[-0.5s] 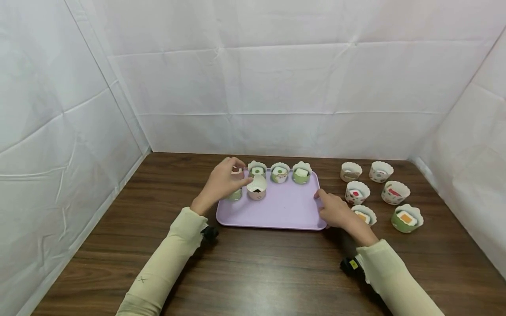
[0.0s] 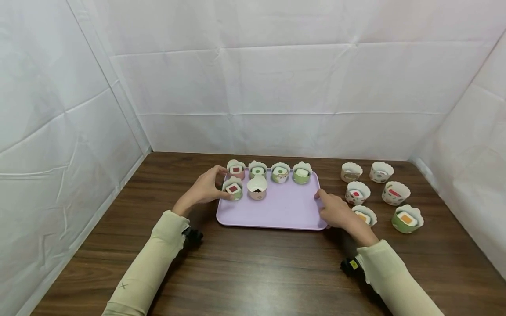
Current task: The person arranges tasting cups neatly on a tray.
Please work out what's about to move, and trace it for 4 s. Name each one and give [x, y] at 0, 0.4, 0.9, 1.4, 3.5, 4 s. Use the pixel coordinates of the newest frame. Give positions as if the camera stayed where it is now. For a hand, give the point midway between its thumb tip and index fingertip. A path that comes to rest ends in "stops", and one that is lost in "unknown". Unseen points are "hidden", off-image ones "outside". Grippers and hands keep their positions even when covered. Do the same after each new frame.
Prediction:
left hand: [234, 183] [233, 188] [231, 192] stops
right hand: [320, 204] [318, 203] [319, 196] [350, 177] [403, 215] [402, 216]

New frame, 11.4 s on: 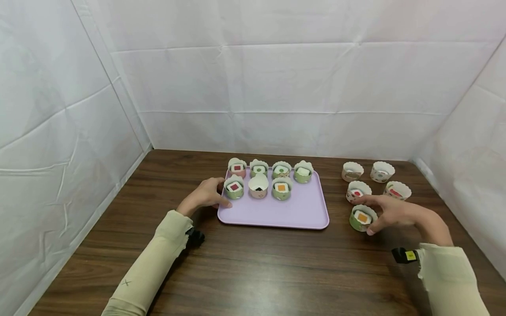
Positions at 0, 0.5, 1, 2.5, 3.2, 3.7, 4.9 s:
green patterned paper cup with orange-centered sushi: [363, 219] [363, 218] [365, 217] [339, 196] [312, 184] [306, 187] [305, 188]
right hand: [356, 213] [358, 215] [358, 214] [334, 195] [309, 183] [305, 185] [304, 186]

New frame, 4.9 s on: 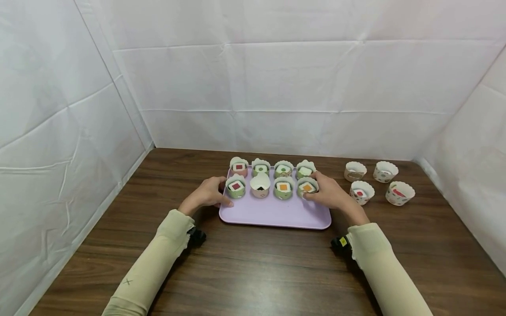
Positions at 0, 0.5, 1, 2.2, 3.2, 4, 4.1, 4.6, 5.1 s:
white patterned paper cup with red-topped sushi: [400, 193] [400, 193] [400, 193] [400, 193] [399, 193] [400, 185] [401, 183] [394, 175] [374, 169]
right hand: [306, 185] [307, 185] [312, 184] [394, 175] [396, 184] [396, 177] [396, 176] [385, 167] [366, 163]

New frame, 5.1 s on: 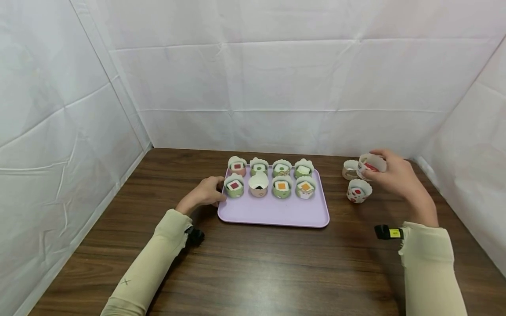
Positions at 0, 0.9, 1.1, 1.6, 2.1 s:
white patterned paper cup with red-topped sushi: [372, 167] [346, 170] [341, 170] [323, 174] [302, 179]
right hand: [364, 161] [339, 164] [334, 165] [316, 170] [296, 176]

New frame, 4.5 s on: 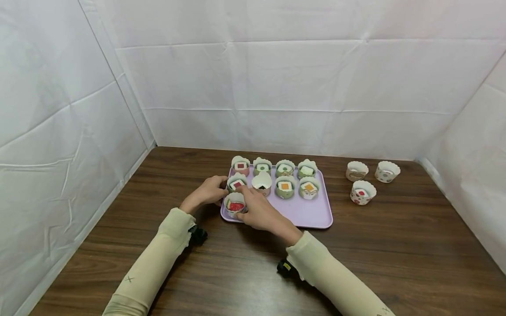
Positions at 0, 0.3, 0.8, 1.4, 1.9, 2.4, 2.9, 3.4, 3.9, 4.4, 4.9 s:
right hand: [238, 200] [239, 200] [247, 196] [277, 187] [322, 173] [347, 173] [352, 175] [354, 178] [354, 181] [355, 185] [357, 187]

